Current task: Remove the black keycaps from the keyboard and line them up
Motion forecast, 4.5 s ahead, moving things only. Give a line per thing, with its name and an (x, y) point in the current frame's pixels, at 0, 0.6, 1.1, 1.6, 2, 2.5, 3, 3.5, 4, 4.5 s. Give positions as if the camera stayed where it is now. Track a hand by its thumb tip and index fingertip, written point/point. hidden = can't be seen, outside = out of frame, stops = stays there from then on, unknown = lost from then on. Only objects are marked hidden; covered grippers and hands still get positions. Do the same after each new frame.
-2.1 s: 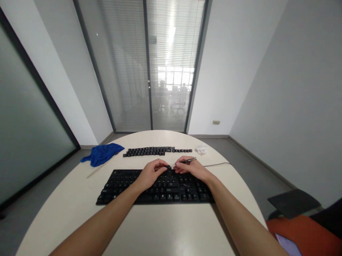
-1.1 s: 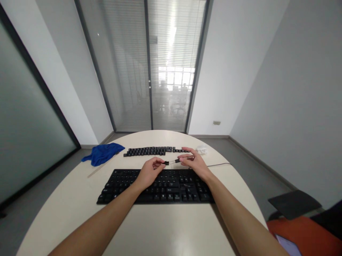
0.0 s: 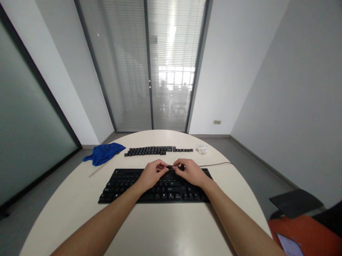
wire keycap puller with black handle: (181, 166) (182, 163) hidden hidden hidden hidden hidden (172, 168) (163, 169) (161, 160)
black keycap: (169, 167) (167, 164) (171, 152) (171, 156) (171, 155) (170, 153) stops
left hand: (168, 169)/(168, 167) (165, 164)/(166, 164) (170, 151)/(171, 151) (171, 155)/(171, 155) (171, 156)/(173, 153) (169, 154)/(171, 153) (159, 151)/(162, 145) (168, 166)/(169, 166) (170, 170)/(172, 167) (166, 163)/(164, 159)
right hand: (174, 168)/(173, 168) (180, 163)/(176, 162) (180, 165)/(177, 165) (180, 165)/(177, 166) (180, 164)/(177, 166) (180, 164)/(177, 165) (180, 164)/(177, 165) (173, 170)/(167, 166) (177, 168)/(176, 169) (186, 184)/(181, 170)

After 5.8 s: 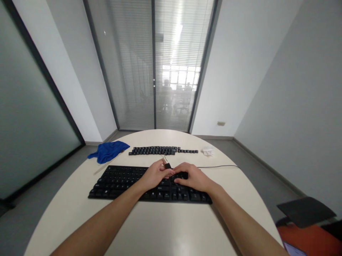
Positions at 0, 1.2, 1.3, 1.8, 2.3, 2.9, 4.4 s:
wire keycap puller with black handle: (168, 166) (165, 163) (164, 163) (165, 163) (165, 163) (166, 163) (175, 168)
black keycap: hidden (183, 162) (186, 160) (183, 156) (179, 154) stops
left hand: (174, 170)/(171, 168) (171, 165)/(165, 166) (171, 165)/(166, 166) (170, 165)/(167, 166) (171, 165)/(168, 166) (171, 165)/(169, 167) (178, 171)/(176, 174)
right hand: (176, 181)/(172, 174) (184, 164)/(182, 161) (187, 162)/(185, 160) (185, 158)/(183, 157) (183, 156)/(179, 153) (182, 157)/(179, 158) (181, 160)/(179, 160)

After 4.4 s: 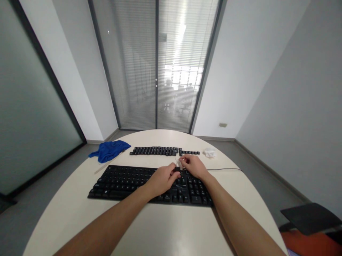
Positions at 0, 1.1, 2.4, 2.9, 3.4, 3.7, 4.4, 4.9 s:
wire keycap puller with black handle: (177, 169) (163, 156) (168, 162) stops
black keycap: hidden (171, 167) (186, 157) stops
left hand: (179, 173)/(178, 176) (168, 157)/(165, 160) (173, 164)/(170, 166) stops
right hand: (182, 161)/(180, 161) (174, 170)/(170, 168) (188, 159)/(185, 157) (186, 159)/(184, 155) (188, 159)/(184, 159) stops

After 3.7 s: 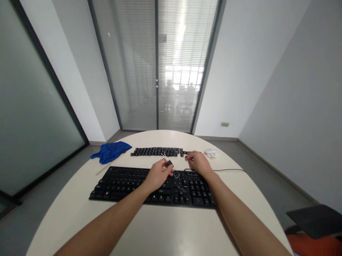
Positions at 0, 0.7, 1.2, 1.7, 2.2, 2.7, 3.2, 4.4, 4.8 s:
wire keycap puller with black handle: (169, 164) (169, 164) (170, 163) (169, 164) (169, 163) (169, 163) (170, 164) (179, 170) (166, 160)
left hand: (174, 165)/(171, 168) (174, 166)/(172, 168) (174, 165)/(171, 168) (175, 165)/(171, 168) (175, 166)/(171, 168) (174, 165)/(171, 168) (175, 166)/(172, 168) (181, 173)/(181, 175) (172, 160)/(170, 162)

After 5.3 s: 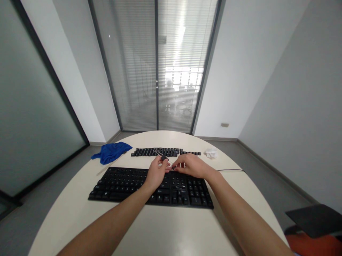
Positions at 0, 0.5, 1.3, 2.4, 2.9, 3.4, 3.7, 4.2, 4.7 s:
wire keycap puller with black handle: (164, 158) (164, 160) (166, 162) (169, 163) (175, 168) (178, 172) (181, 175) (181, 173) (174, 166)
black keycap: (174, 168) (177, 159) (190, 157) stops
left hand: (170, 158)/(167, 161) (170, 159)/(167, 162) (172, 162)/(169, 164) (173, 164)/(171, 167) (180, 170)/(179, 172) (182, 176)/(182, 177) (185, 178)/(182, 182) (184, 175)/(184, 178) (180, 168)/(177, 171)
right hand: (177, 169)/(172, 168) (179, 160)/(176, 159) (193, 160)/(189, 158) (191, 159)/(189, 160) (191, 159)/(188, 159) (193, 160)/(193, 162) (193, 173)/(194, 176) (189, 175)/(188, 176) (184, 182)/(181, 181)

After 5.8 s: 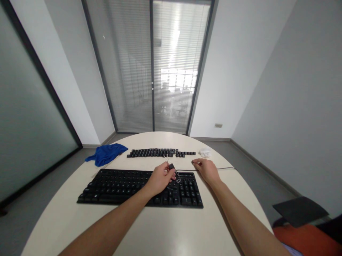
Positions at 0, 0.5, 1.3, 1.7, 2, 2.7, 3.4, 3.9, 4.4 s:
wire keycap puller with black handle: (172, 167) (172, 167) (172, 167) (174, 168) (177, 171) (182, 173) (168, 164) (169, 165) (170, 167)
black keycap: (193, 162) (190, 159) (187, 156) stops
black keycap: hidden hidden hidden hidden hidden hidden (179, 174) (177, 173) (193, 156)
left hand: (177, 170)/(173, 172) (177, 170)/(173, 172) (177, 169)/(174, 172) (178, 171)/(176, 173) (180, 174)/(180, 177) (185, 177)/(183, 180) (175, 164)/(171, 167) (176, 166)/(172, 168) (177, 167)/(172, 169)
right hand: (194, 163)/(193, 162) (193, 160)/(192, 160) (190, 158)/(189, 159) (189, 158)/(187, 158) (191, 157)/(189, 157) (186, 167)/(189, 173) (183, 177)/(177, 174) (180, 176)/(178, 176) (194, 159)/(192, 157)

